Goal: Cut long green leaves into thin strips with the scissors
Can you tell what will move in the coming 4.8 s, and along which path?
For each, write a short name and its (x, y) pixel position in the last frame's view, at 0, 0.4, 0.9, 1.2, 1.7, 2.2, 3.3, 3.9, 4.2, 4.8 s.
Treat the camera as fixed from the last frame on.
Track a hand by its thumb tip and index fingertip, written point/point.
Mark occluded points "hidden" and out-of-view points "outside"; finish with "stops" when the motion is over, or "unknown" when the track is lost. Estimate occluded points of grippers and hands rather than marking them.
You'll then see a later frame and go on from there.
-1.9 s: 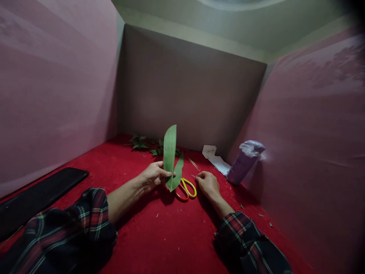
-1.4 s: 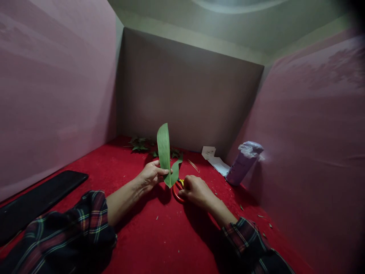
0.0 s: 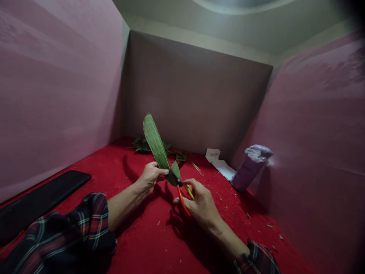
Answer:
long green split leaf: (160, 152) (157, 152) (154, 151) (152, 151) (150, 149) (151, 148) (154, 151) (155, 151) (156, 152) (155, 148)
left hand: (170, 171)/(168, 167) (169, 171)/(166, 167) (168, 170)/(167, 166) (168, 170)/(166, 165) (168, 169)/(166, 164) (169, 169)/(166, 164) (170, 168)/(168, 164) (171, 172)/(170, 167) (171, 171)/(169, 167) (169, 164)/(167, 164)
right hand: (176, 198)/(182, 185) (175, 200)/(182, 185) (177, 199)/(183, 184) (180, 196)/(184, 184) (182, 195)/(184, 184) (184, 195)/(184, 185) (187, 195)/(185, 186) (182, 194)/(184, 186) stops

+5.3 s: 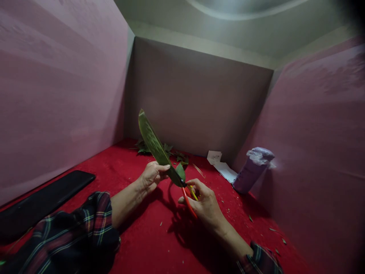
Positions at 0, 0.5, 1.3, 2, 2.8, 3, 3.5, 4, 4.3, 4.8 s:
long green split leaf: (159, 151) (161, 155) (163, 157) (164, 157) (164, 154) (164, 157) (166, 160) stops

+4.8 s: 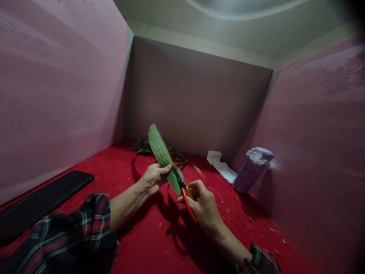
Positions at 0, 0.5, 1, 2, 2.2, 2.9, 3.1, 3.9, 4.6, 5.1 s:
long green split leaf: (165, 161) (166, 160) (167, 161) (169, 163) (169, 163) (167, 167) (166, 165) (168, 168) stops

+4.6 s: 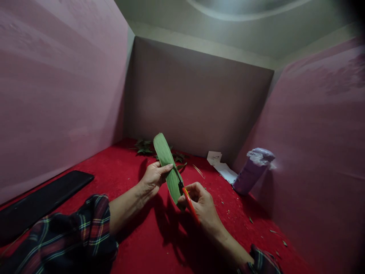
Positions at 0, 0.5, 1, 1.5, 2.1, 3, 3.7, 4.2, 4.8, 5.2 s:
long green split leaf: (169, 169) (168, 168) (166, 165) (155, 158) (167, 170) (164, 166) (164, 167) stops
left hand: (174, 165)/(173, 165) (174, 166)/(173, 165) (169, 161)/(168, 161) (157, 153)/(156, 152) (168, 162)/(167, 162) stops

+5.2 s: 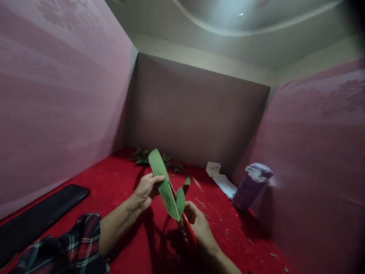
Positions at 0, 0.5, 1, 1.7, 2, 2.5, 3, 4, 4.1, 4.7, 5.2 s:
long green split leaf: (164, 185) (165, 184) (167, 186) (168, 189) (169, 191) (170, 193) stops
scissors with red and yellow handles: (184, 217) (185, 218) (189, 219) (189, 221) (191, 223) (192, 225) stops
left hand: (167, 177)/(164, 176) (169, 178)/(166, 176) (171, 180)/(167, 177) (172, 182)/(168, 178) (173, 184)/(170, 180) (174, 186)/(171, 182) stops
right hand: (173, 220)/(179, 213) (172, 218)/(179, 212) (175, 214)/(181, 211) (173, 217)/(181, 212) (173, 218)/(181, 212) (173, 217)/(181, 212) (173, 216)/(182, 212) (177, 211)/(181, 212) stops

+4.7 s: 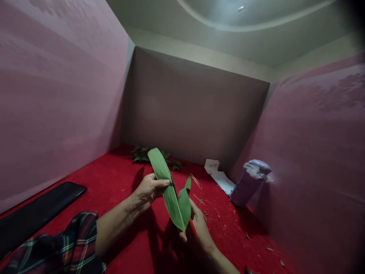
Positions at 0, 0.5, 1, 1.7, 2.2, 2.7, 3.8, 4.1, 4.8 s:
right hand: (175, 208)/(179, 208) (174, 210)/(181, 207) (174, 212)/(181, 209) (172, 214)/(180, 211) (171, 212)/(178, 210) (171, 214)/(180, 209) (171, 215)/(180, 210) (171, 218)/(181, 212) (170, 219)/(180, 212)

